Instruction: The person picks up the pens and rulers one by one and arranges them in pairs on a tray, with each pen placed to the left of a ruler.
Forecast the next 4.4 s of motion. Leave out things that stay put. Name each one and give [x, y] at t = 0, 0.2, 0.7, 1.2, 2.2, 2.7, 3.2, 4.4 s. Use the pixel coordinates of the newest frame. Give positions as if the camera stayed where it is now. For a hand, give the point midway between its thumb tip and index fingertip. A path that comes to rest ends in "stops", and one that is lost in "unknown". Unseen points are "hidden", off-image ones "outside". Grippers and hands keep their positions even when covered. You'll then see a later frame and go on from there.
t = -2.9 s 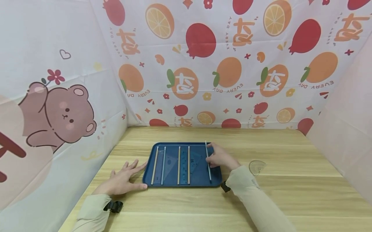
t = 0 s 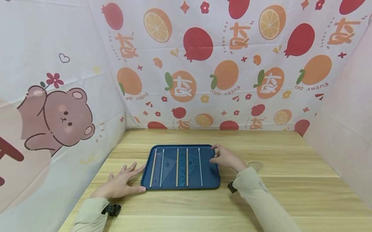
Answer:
right hand: [201, 155] [207, 154] [221, 153] [238, 155] [250, 167] [252, 167] [251, 168] [248, 165]

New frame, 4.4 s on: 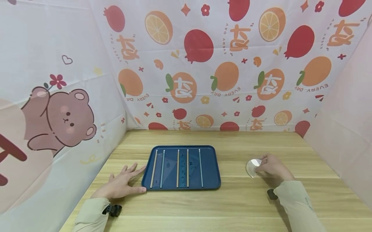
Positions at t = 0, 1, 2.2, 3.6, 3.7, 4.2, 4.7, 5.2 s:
clear plastic protractor: [253, 168] [248, 163] [235, 159] [221, 159] [220, 159] [214, 161] [211, 163] [210, 164]
right hand: [249, 166] [240, 157] [227, 153] [211, 153] [210, 154] [205, 156] [202, 157] [202, 159]

